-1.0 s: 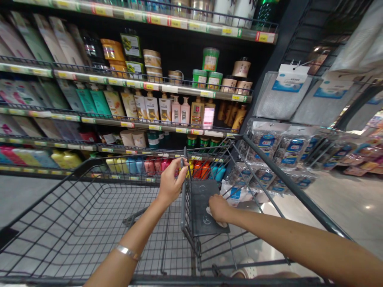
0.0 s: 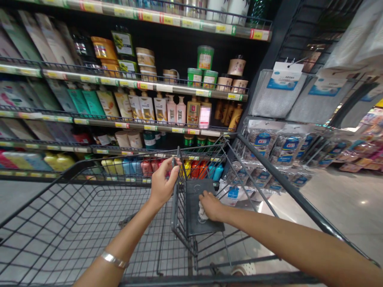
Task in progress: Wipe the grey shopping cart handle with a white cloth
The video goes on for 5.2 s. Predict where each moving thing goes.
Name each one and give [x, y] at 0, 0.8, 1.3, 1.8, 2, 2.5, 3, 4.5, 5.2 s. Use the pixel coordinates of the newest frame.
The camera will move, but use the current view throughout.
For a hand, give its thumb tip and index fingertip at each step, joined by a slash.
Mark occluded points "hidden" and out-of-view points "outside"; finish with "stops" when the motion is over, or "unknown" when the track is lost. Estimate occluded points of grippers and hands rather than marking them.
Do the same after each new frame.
white cloth: [202, 213] [199, 193] [208, 207] [229, 161] [234, 159] [233, 161] [226, 150] [223, 156] [226, 162]
grey wire shopping cart: [160, 218] [163, 208] [170, 211] [183, 195] [187, 191] [187, 181] [189, 172] [181, 183] [179, 191]
left hand: [177, 167]/[178, 162] [177, 167]/[178, 164] [180, 168]/[182, 168] [179, 170]/[185, 171] [182, 169]/[186, 171] [181, 165]/[182, 171] [179, 169]/[181, 170] [187, 163]/[184, 158] [186, 162]/[184, 158]
right hand: [207, 209]/[201, 202] [202, 188]/[199, 187] [213, 205]/[206, 203] [238, 162]/[229, 159] [243, 158]/[234, 155] [239, 164]/[231, 162] [230, 150]/[224, 149] [224, 157]/[220, 159] [226, 172]/[223, 173]

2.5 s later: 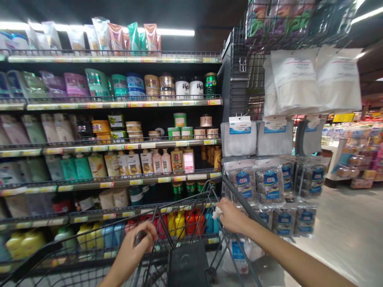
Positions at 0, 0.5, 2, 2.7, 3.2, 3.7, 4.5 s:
white cloth: [217, 212] [211, 197] [209, 206] [213, 213] [217, 242] outside [212, 215]
grey wire shopping cart: [159, 257] [162, 242] [157, 258] [153, 272] outside outside outside
left hand: [152, 235]/[154, 241] [150, 240]/[153, 241] [164, 226]/[164, 218] [163, 225]/[163, 219] [168, 231]/[176, 229] outside outside
right hand: [224, 215]/[216, 213] [215, 197]/[210, 196] [209, 207]/[207, 210] [214, 227]/[212, 228] [224, 255]/[219, 265] outside [215, 221]/[213, 225]

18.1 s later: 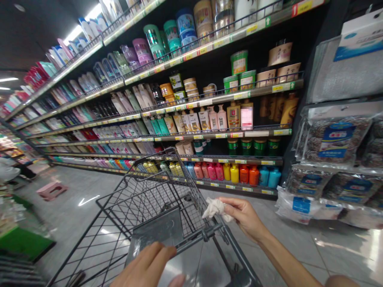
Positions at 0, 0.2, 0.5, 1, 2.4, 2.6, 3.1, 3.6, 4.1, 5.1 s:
white cloth: [215, 210] [220, 203] [209, 207] [206, 194] [182, 235] [186, 227] [192, 200] [196, 221] [208, 220] [227, 205]
grey wire shopping cart: hidden [153, 221] [153, 220] [153, 215] hidden [141, 229] [149, 230] [153, 228] [162, 222] [183, 210]
right hand: [223, 207]/[217, 200] [228, 204]/[223, 194] [214, 209]/[210, 203] [202, 193]/[201, 189] [187, 229]/[178, 231] [189, 222]/[180, 223] [198, 198]/[191, 195] [203, 223]/[198, 215] [215, 224]/[211, 217] [231, 220]/[230, 205]

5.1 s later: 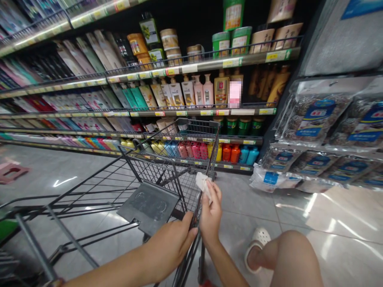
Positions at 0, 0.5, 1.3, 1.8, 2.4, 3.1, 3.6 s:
white cloth: [203, 183] [206, 198] [208, 179] [203, 216] [210, 186] [209, 183] [205, 211]
grey wire shopping cart: [154, 190] [156, 187] [159, 186] [162, 185] [162, 185] [160, 187] [159, 189]
left hand: [195, 230]/[195, 227] [198, 204]/[195, 206] [196, 202]/[195, 206] [199, 201]/[197, 206] stops
right hand: [207, 196]/[206, 183] [205, 202]/[204, 189] [208, 182]/[206, 173] [201, 220]/[198, 206] [211, 190]/[207, 178] [208, 187]/[207, 175] [201, 215]/[200, 204]

